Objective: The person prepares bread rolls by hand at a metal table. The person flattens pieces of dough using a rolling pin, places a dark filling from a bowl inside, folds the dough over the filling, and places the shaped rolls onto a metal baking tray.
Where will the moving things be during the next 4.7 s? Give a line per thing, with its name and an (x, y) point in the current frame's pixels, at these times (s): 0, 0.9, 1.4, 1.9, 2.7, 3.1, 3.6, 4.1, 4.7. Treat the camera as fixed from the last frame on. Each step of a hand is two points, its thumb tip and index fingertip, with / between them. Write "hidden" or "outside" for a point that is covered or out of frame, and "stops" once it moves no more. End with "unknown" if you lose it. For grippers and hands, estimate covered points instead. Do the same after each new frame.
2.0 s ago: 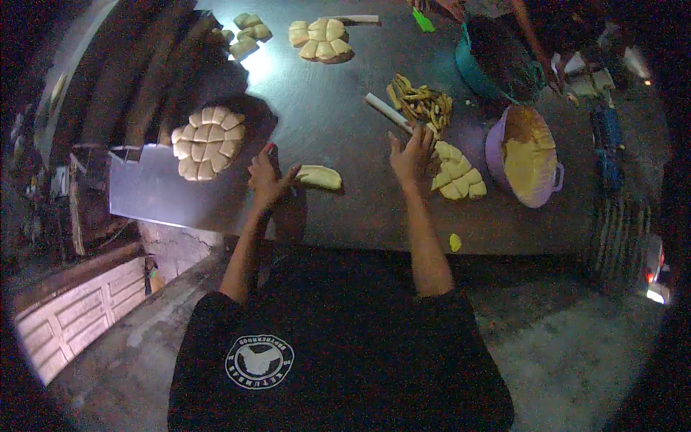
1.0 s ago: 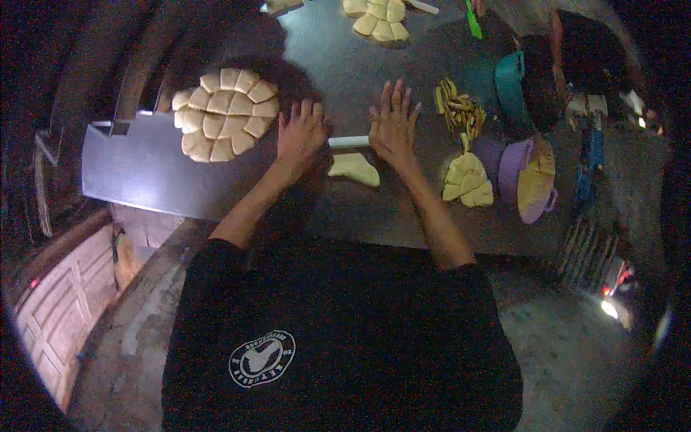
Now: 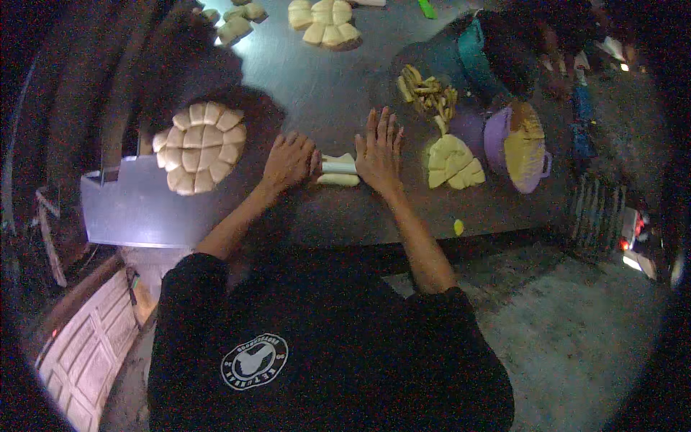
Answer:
white rolling pin: (337, 167) (330, 180) (331, 133) (394, 95) stops
pale dough piece: (338, 171) (326, 174) (334, 172) (328, 171) (321, 147) (323, 145) (244, 199) stops
left hand: (314, 146)/(307, 136) (296, 177)/(289, 158) (299, 87)/(281, 75) (312, 223)/(313, 197) (318, 162)/(301, 134) (307, 145)/(304, 128) (205, 184)/(205, 175) (230, 178)/(209, 167) (226, 205)/(209, 196)
right hand: (360, 136)/(376, 110) (356, 162)/(361, 137) (354, 85)/(365, 69) (355, 191)/(357, 162) (331, 159)/(335, 129) (332, 155)/(323, 130) (267, 229)/(270, 212) (444, 215)/(460, 210) (325, 225)/(319, 192)

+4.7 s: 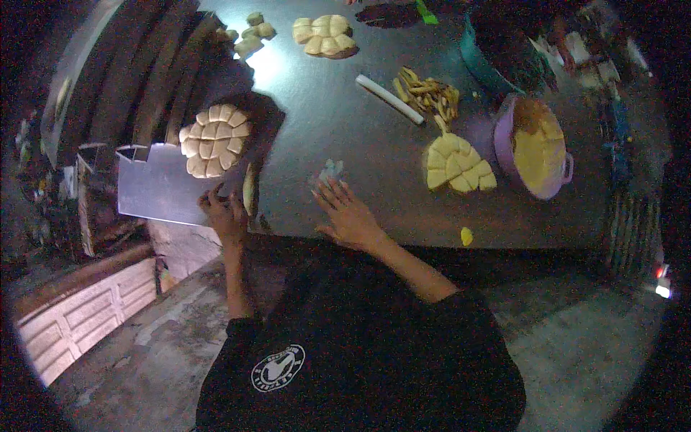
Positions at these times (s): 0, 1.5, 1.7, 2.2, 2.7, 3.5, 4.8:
pale dough piece: hidden (300, 119) (455, 190) (478, 254) (518, 133) (495, 78) (480, 231)
banana strip: hidden hidden hidden hidden hidden (431, 91) (470, 232)
left hand: (235, 193)/(222, 183) (293, 127)/(286, 109) (431, 210)/(432, 177) (465, 289)/(494, 243) (441, 115)/(452, 98) (435, 98)/(434, 94) (450, 204)/(463, 216)
right hand: (321, 221)/(318, 189) (301, 126)/(301, 100) (445, 197)/(452, 163) (492, 259)/(506, 190) (521, 134)/(519, 118) (495, 68)/(489, 69) (505, 223)/(494, 198)

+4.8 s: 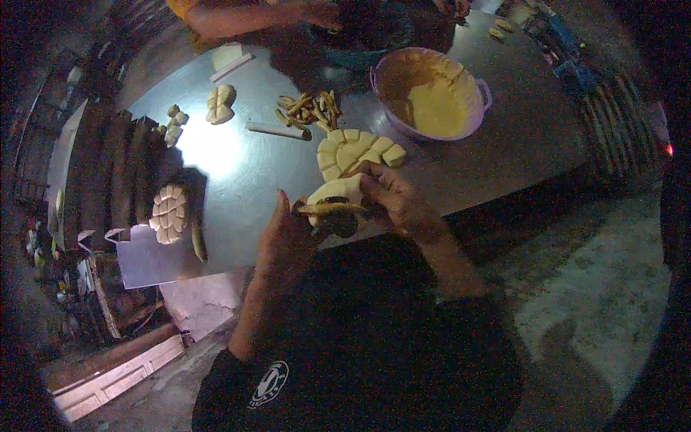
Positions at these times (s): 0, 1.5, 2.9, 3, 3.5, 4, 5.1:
white rolling pin: (279, 131) (279, 131) (279, 131) (279, 127) (258, 209) (249, 186) (259, 218)
pale dough piece: (336, 202) (236, 215) (260, 208) (260, 208) (260, 211) (264, 207) (258, 208)
left hand: (277, 191)/(322, 197) (235, 222)/(233, 210) (244, 210)/(216, 210) (247, 210)/(217, 212) (245, 218)/(234, 209) (242, 200)/(238, 190) (245, 216)/(231, 199)
right hand: (357, 181)/(345, 165) (245, 219)/(247, 210) (278, 145)/(286, 128) (292, 131)/(294, 117) (264, 204)/(255, 192) (254, 166)/(251, 150) (274, 190)/(278, 166)

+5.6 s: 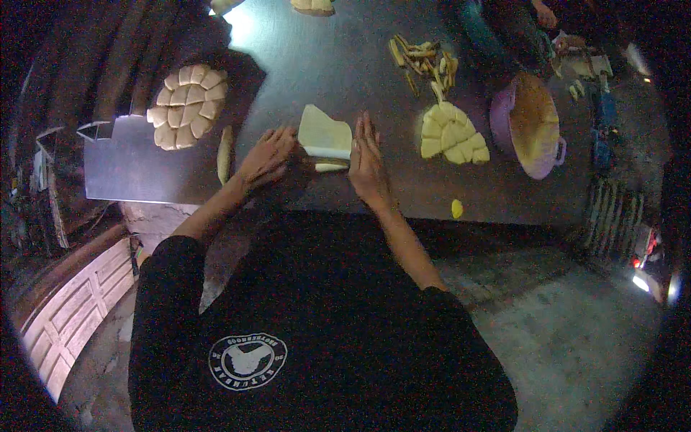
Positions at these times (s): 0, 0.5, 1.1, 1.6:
white rolling pin: (325, 152) (342, 112) (337, 130) (324, 169)
pale dough piece: (325, 137) (335, 148) (334, 141) (325, 141)
left hand: (287, 157)/(294, 134) (319, 63)/(306, 56) (310, 99)/(297, 78) (297, 167)/(289, 140)
right hand: (355, 143)/(360, 117) (385, 71)/(406, 57) (367, 91)/(386, 68) (359, 156)/(377, 134)

